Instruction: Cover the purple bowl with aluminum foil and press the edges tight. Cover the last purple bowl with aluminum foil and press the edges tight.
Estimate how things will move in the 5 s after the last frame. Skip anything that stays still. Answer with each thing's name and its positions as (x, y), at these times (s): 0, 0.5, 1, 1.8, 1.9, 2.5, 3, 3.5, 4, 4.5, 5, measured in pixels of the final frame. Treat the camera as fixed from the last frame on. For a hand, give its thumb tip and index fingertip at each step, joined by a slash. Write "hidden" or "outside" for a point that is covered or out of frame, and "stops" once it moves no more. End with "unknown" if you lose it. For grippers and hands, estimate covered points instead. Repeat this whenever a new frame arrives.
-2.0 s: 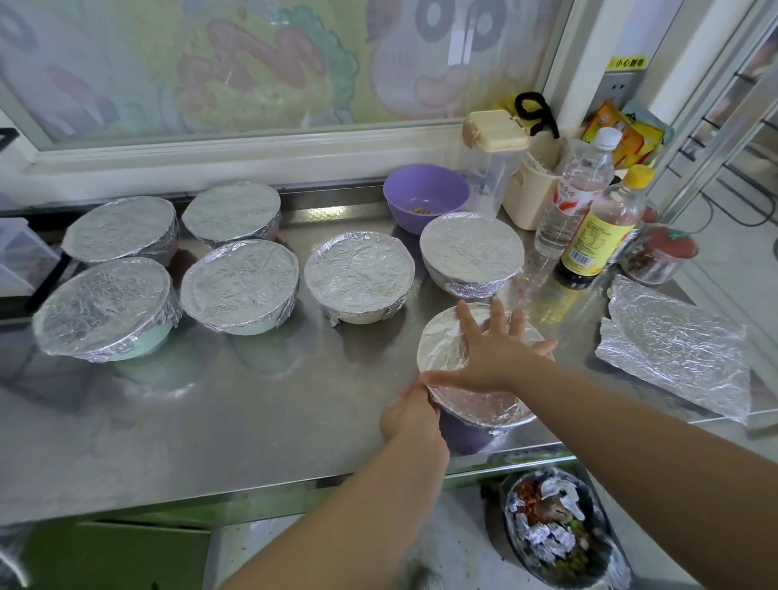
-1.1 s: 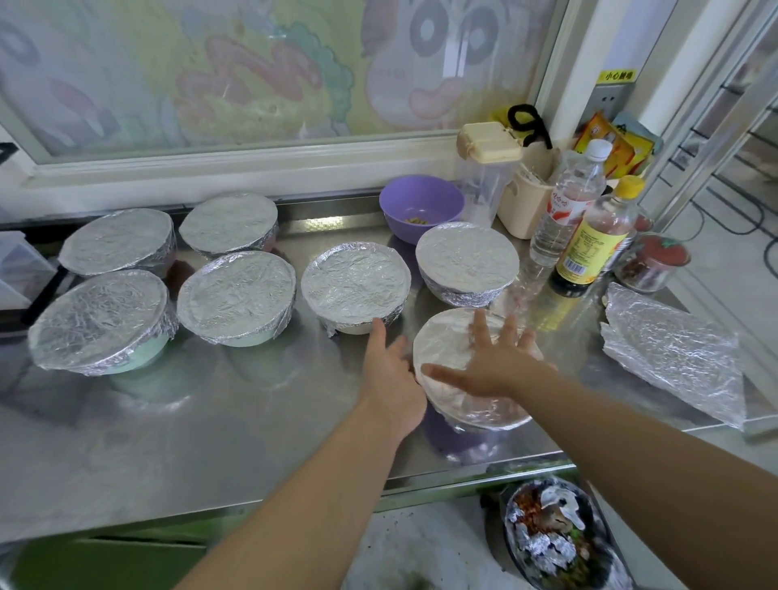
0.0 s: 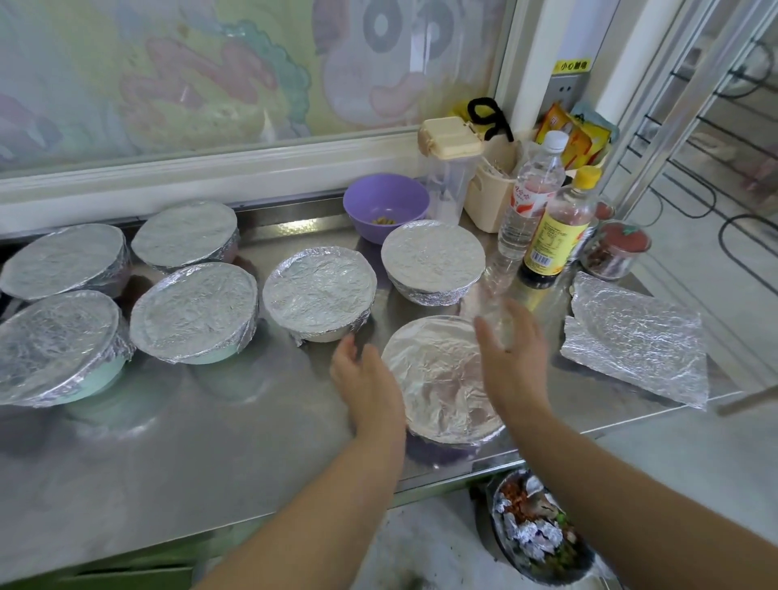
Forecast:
foil-covered purple bowl: (442, 380) (445, 380) (441, 383) (445, 381) (445, 380) (446, 376) (440, 316) (282, 160) (290, 224) (298, 220) (298, 220)
purple bowl with food pieces: (385, 207) (385, 207) (385, 207) (385, 207) (385, 207) (385, 207) (385, 207) (385, 207) (385, 207) (382, 192) (378, 182)
left hand: (370, 347)/(359, 334) (390, 345)/(397, 343) (383, 352)/(395, 336) (385, 345)/(397, 332) (386, 349)/(398, 336) (380, 335)/(382, 319) (379, 286)/(385, 268) (240, 156)/(235, 166) (275, 224)/(268, 235) (282, 224)/(282, 241) (285, 217)/(282, 235)
right hand: (479, 319)/(507, 297) (505, 364)/(493, 362) (506, 375)/(490, 369) (503, 394)/(489, 383) (506, 390)/(486, 378) (510, 390)/(491, 382) (505, 310)/(487, 306) (318, 108)/(318, 143) (310, 200)/(319, 204) (360, 227)/(369, 226) (378, 212)/(376, 214)

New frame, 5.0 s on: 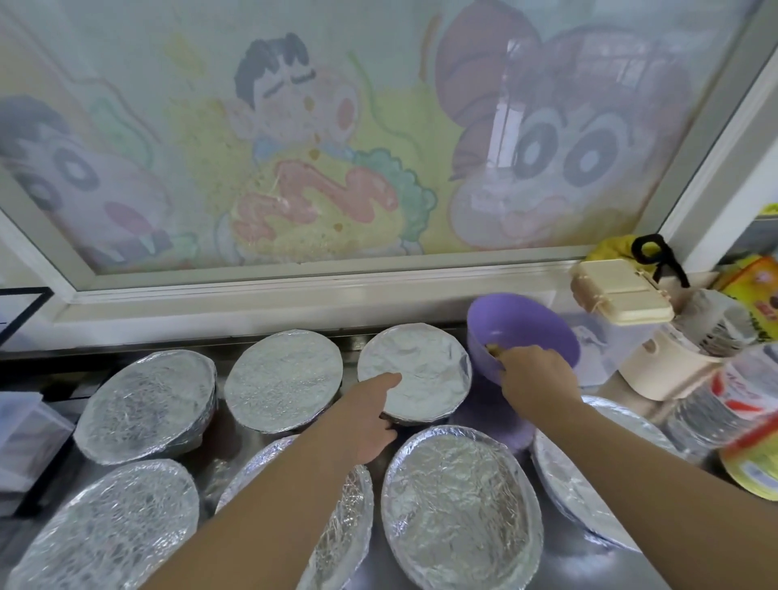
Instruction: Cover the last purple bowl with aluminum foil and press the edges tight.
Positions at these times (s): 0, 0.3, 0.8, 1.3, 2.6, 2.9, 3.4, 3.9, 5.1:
purple bowl with food pieces: (521, 337) (530, 340) outside outside outside outside hidden hidden hidden
left hand: (408, 378)/(392, 385) (438, 324)/(422, 332) (635, 530)/(646, 519) outside outside outside outside outside outside
right hand: (512, 367)/(504, 362) (534, 375)/(514, 368) outside outside outside outside outside outside outside/(702, 578)

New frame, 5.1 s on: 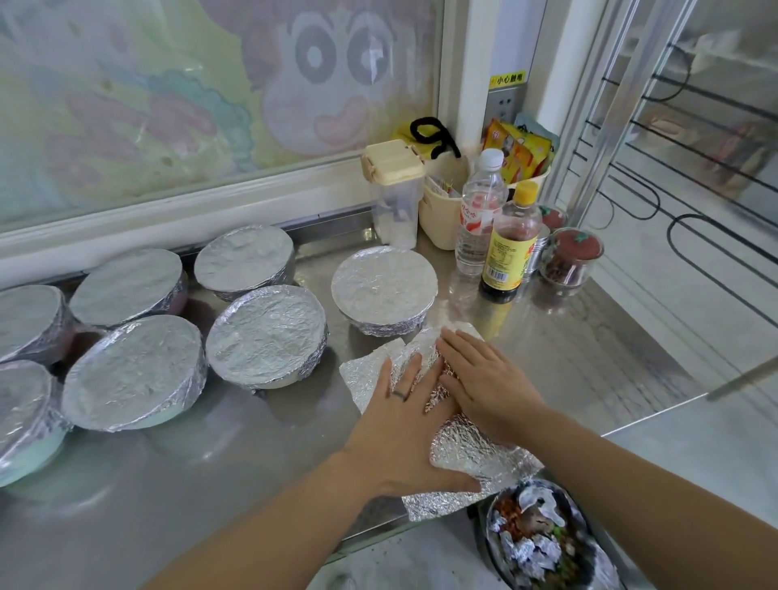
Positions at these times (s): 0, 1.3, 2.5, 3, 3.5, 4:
crinkled aluminum foil sheet: (447, 426) (458, 425) (464, 419) (457, 423) (455, 421) (432, 395)
left hand: (480, 485)/(463, 386) (480, 484)/(464, 378) (485, 481)/(465, 377) (485, 479)/(463, 377) (487, 475)/(460, 376) (472, 411)/(430, 355)
right hand: (443, 376)/(438, 337) (413, 346)/(411, 350) (429, 337)/(417, 329) (443, 335)/(436, 329) (491, 357)/(477, 345) (506, 333)/(501, 312)

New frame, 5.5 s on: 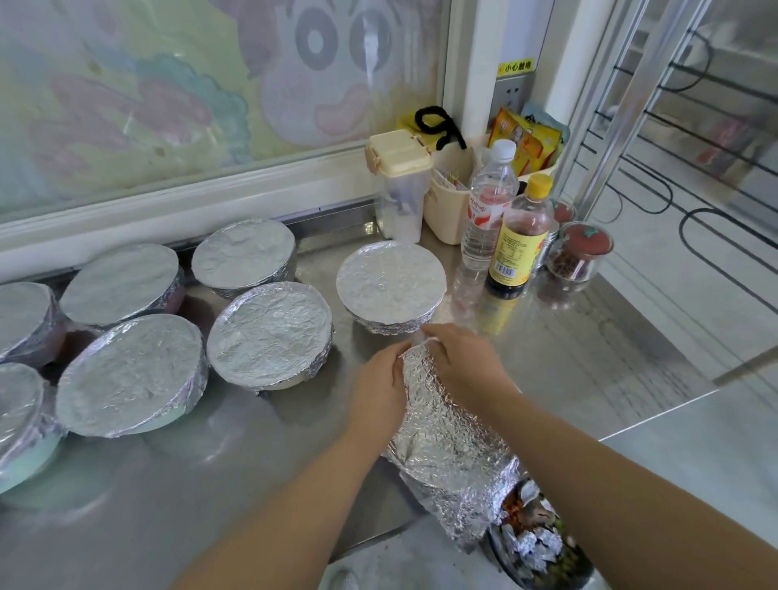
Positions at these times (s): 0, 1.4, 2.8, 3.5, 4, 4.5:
crinkled aluminum foil sheet: (447, 426) (451, 417) (452, 417) (442, 413) (445, 415) (445, 397)
left hand: (396, 358)/(409, 341) (400, 363)/(416, 335) (384, 376)/(396, 351) (391, 359)/(404, 340) (393, 362)/(406, 349) (398, 345)/(401, 327)
right hand: (434, 341)/(423, 327) (489, 357)/(479, 342) (497, 348)/(474, 349) (503, 383)/(493, 361) (440, 347)/(433, 336) (493, 354)/(483, 347)

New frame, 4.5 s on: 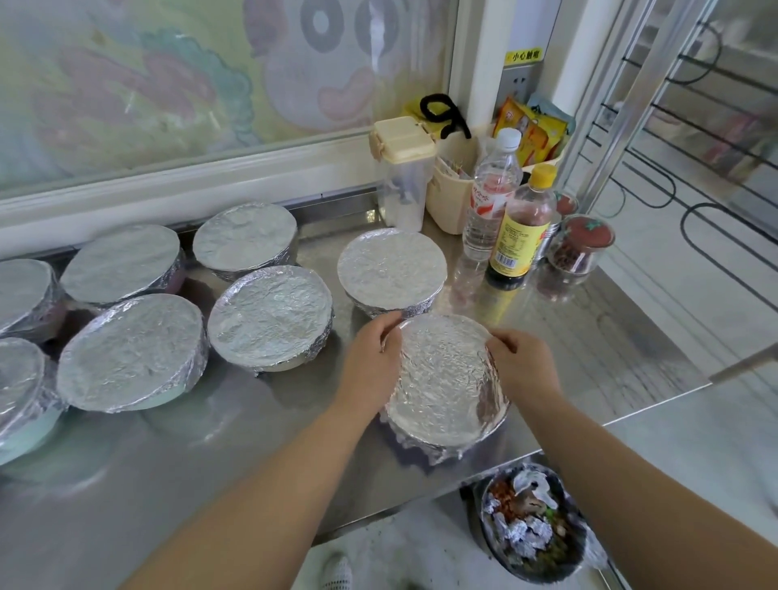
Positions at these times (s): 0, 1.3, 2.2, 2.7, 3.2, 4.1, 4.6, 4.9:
crinkled aluminum foil sheet: (442, 383) (447, 391) (447, 394) (449, 393) (444, 398) stops
left hand: (398, 330)/(401, 313) (378, 396)/(377, 389) (387, 421)/(386, 411) (380, 402)/(371, 397) (377, 399)/(374, 392) (380, 426)/(386, 423) (393, 426)/(386, 418) (372, 416)/(391, 404)
right hand: (491, 342)/(481, 335) (408, 436)/(393, 326) (405, 439)/(397, 327) (405, 440)/(397, 327) (380, 419)/(416, 316) (405, 460)/(386, 342) stops

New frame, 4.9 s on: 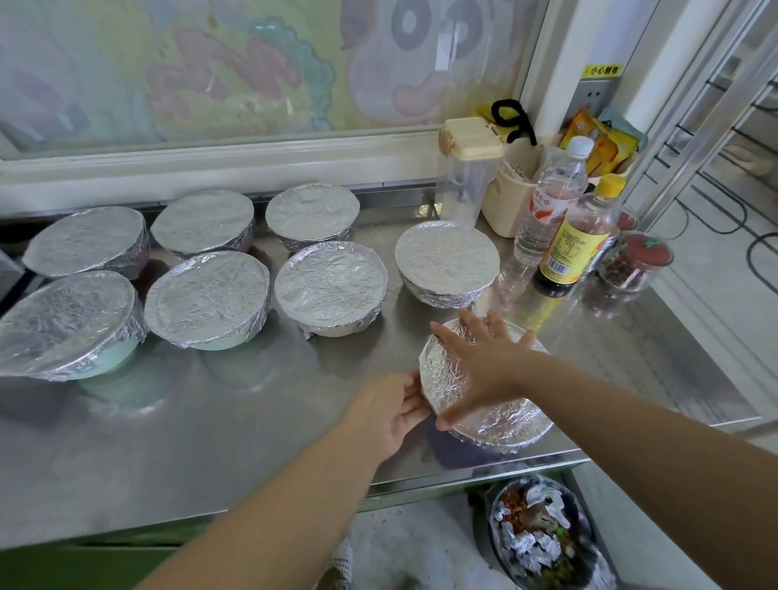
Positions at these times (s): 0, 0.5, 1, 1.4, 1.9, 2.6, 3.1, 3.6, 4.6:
left hand: (414, 388)/(433, 381) (428, 323)/(461, 365) (410, 323)/(419, 330) (429, 399)/(432, 389) (439, 416)/(432, 403) (434, 441)/(442, 435) (414, 413)/(434, 386) (444, 432)/(433, 362) (436, 441)/(422, 409)
right hand: (440, 432)/(432, 322) (438, 431)/(431, 322) (428, 394)/(459, 305) (454, 433)/(438, 323) (454, 433)/(438, 322) (453, 432)/(437, 322) (433, 419)/(443, 318) (430, 415)/(446, 318) (433, 429)/(435, 321)

